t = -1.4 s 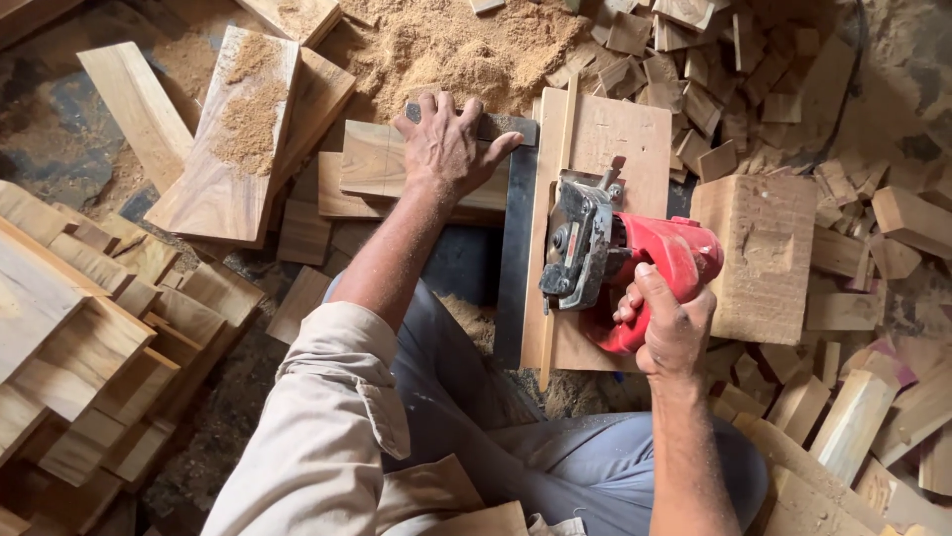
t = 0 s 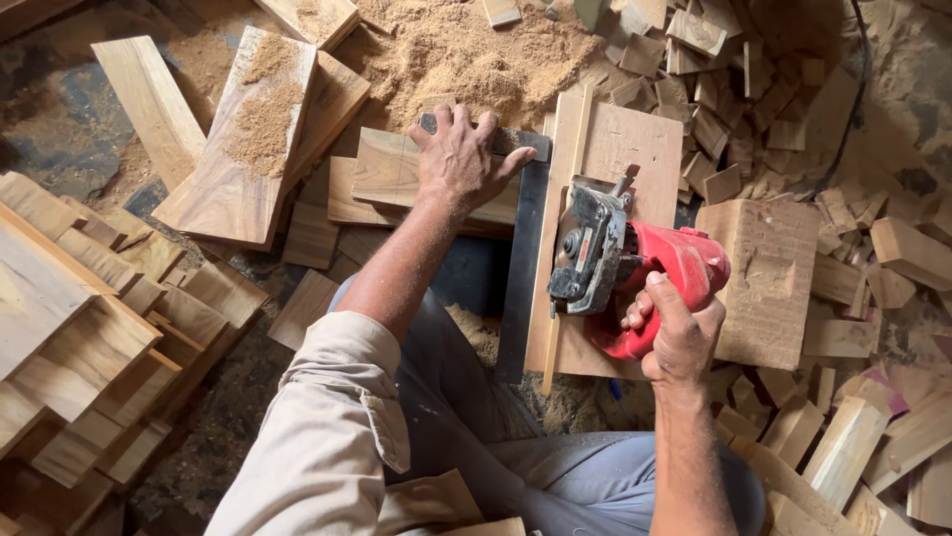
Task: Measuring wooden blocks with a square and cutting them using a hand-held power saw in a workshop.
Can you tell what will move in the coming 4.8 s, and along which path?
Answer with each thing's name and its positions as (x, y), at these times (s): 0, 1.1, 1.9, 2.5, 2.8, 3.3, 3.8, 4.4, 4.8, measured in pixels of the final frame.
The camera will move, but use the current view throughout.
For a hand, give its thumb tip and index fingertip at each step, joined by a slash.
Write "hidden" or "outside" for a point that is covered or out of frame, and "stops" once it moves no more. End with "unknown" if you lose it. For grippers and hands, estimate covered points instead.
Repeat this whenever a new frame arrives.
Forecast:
red power saw with wooden base plate: (619, 253) (612, 224) (613, 197) (611, 147) (629, 144) (800, 298) (791, 281) stops
right hand: (654, 276)/(652, 277) (658, 237)/(665, 220) (661, 201)/(665, 191) (663, 136)/(658, 139) (683, 130)/(680, 138) (846, 314)/(849, 306) (844, 286)/(844, 277) (572, 212)/(570, 166) (511, 283)/(512, 290)

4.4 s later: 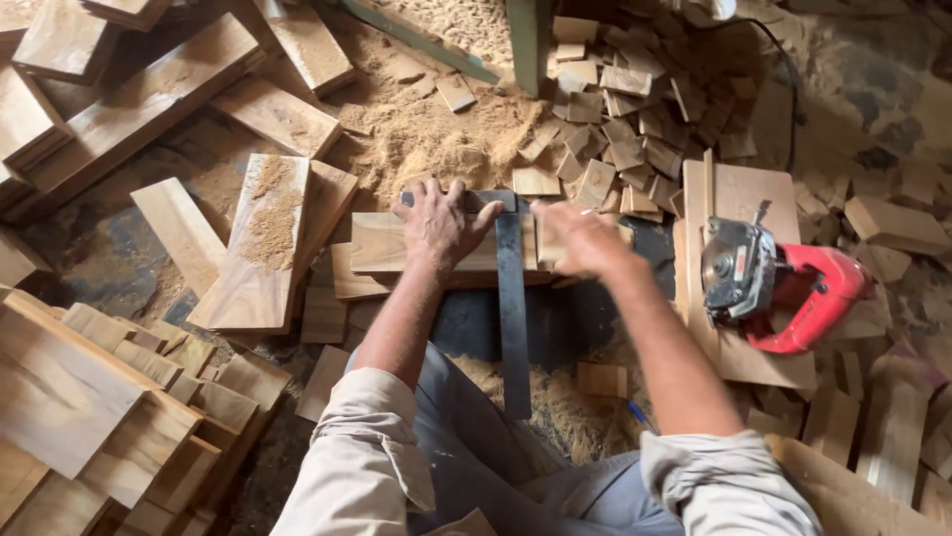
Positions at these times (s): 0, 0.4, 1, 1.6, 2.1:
metal try square: (510, 275) (514, 269) (674, 206) (583, 232) (515, 279)
left hand: (501, 208)/(458, 189) (504, 203)/(463, 184) (451, 272)/(472, 228) (473, 275)/(469, 209) (497, 223)/(468, 202)
right hand: (556, 249)/(545, 210) (514, 322)/(518, 329) (620, 290)/(621, 303) (563, 306)/(565, 318) (523, 333)/(533, 336)

